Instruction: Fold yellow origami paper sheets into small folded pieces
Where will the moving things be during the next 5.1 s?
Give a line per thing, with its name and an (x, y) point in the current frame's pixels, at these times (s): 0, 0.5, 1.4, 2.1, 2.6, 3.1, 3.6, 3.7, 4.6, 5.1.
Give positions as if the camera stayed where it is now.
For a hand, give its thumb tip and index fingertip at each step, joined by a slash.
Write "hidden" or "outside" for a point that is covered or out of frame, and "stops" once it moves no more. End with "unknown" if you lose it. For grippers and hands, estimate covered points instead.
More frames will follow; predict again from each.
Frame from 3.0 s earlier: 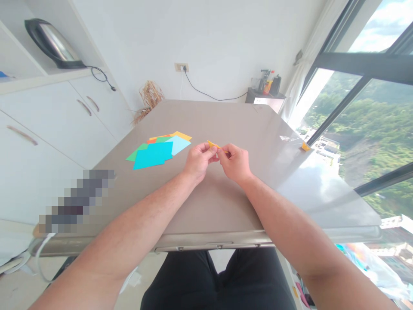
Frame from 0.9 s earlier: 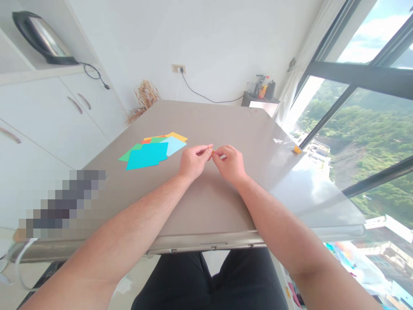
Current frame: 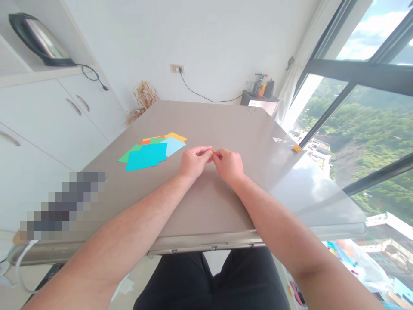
small folded yellow paper: (212, 152) (213, 153) (209, 153) (209, 152) (263, 142) (294, 147) (291, 147) stops
left hand: (213, 151)/(213, 148) (214, 153)/(215, 150) (207, 149)/(208, 148) (208, 149)/(207, 147) (214, 155)/(213, 153) (217, 160)/(215, 159) stops
right hand: (214, 155)/(212, 161) (214, 156)/(214, 161) (211, 156)/(212, 158) (216, 155)/(213, 161) (269, 147)/(266, 147) (299, 152)/(295, 151) (297, 151)/(293, 150) (296, 151)/(293, 150) (296, 151)/(293, 149) (279, 160)/(276, 162)

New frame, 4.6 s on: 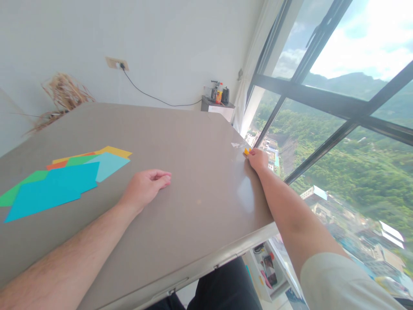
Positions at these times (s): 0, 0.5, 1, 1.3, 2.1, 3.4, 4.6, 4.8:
turquoise paper sheet: (66, 183) (66, 183) (66, 183) (66, 183) (66, 183) (82, 183) (163, 172) (162, 171)
left hand: (171, 179)/(170, 177) (172, 179)/(172, 179) (174, 182)/(175, 184) (167, 178)/(171, 182) unknown
right hand: (251, 155)/(249, 154) (238, 166)/(236, 168) (234, 172)/(231, 173) (190, 171)/(189, 173) (76, 206)/(83, 194) (95, 181)/(94, 176) (183, 173)/(181, 159) (180, 181)/(175, 171)

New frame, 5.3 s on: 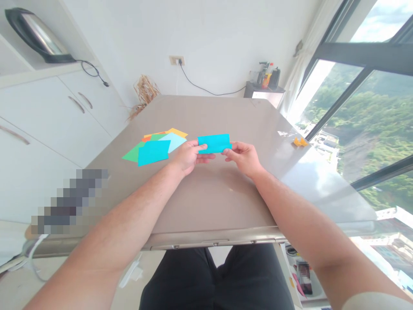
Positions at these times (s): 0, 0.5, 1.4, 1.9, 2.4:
right hand: (224, 150)/(225, 153) (228, 146)/(234, 152) stops

